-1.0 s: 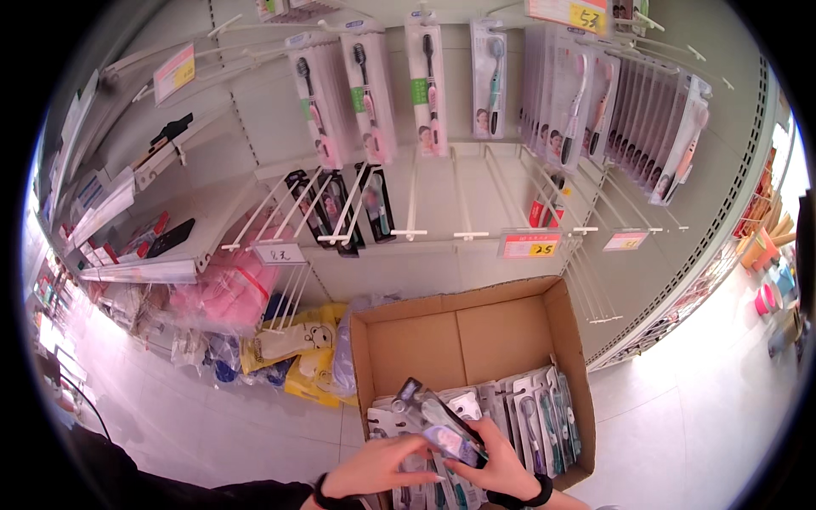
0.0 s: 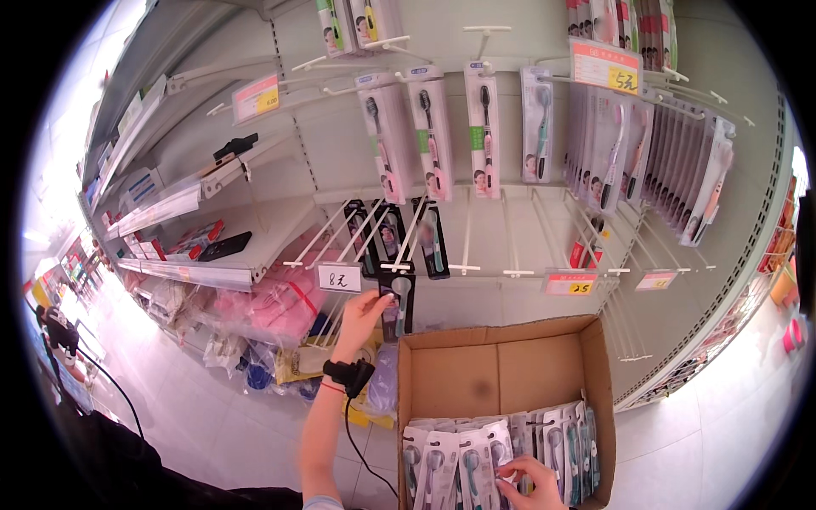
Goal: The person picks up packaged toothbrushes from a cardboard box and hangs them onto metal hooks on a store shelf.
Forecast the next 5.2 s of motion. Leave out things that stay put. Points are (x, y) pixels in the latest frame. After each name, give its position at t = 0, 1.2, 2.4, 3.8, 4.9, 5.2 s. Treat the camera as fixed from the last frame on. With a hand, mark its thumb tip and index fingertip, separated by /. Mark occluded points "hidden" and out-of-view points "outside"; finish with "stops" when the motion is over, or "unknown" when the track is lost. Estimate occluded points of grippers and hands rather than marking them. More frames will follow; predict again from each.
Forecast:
black toothbrush package: (398, 303) (428, 266) (441, 243) stops
cardboard box of toothbrushes: (505, 418) (505, 418) (505, 418) (505, 426) (507, 417) (531, 386)
left hand: (387, 299)/(390, 299) (409, 244)/(411, 250) (392, 419)/(389, 401) (403, 442)/(392, 448) (403, 482)/(404, 465) (423, 441)/(420, 422)
right hand: (502, 483)/(504, 467) (525, 456)/(527, 447) outside outside (598, 482)/(597, 463) (632, 442)/(626, 430)

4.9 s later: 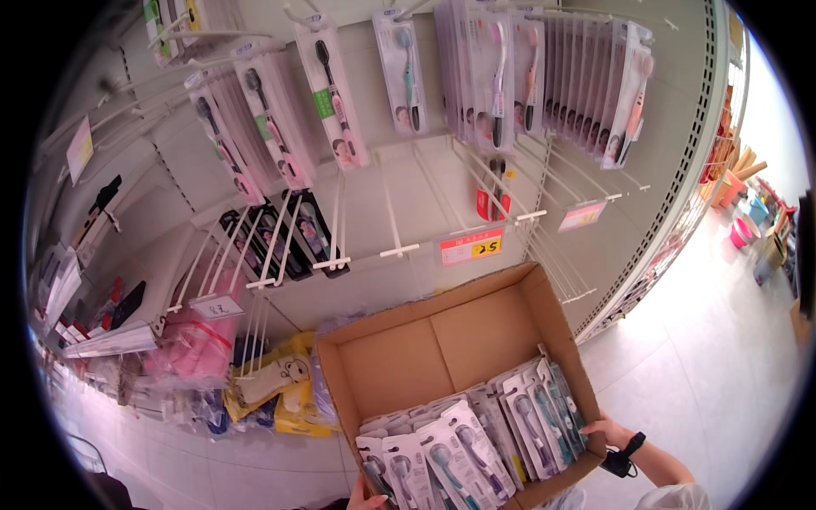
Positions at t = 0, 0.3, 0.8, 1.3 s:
cardboard box of toothbrushes: (459, 391) (475, 356) (509, 316) (502, 301)
left hand: (381, 493)/(376, 473) (378, 451)/(370, 428) (404, 364)/(411, 363) (401, 337)/(411, 340)
right hand: (581, 430)/(573, 409) (603, 384)/(592, 372) (615, 316)/(603, 319) (604, 332)/(604, 294)

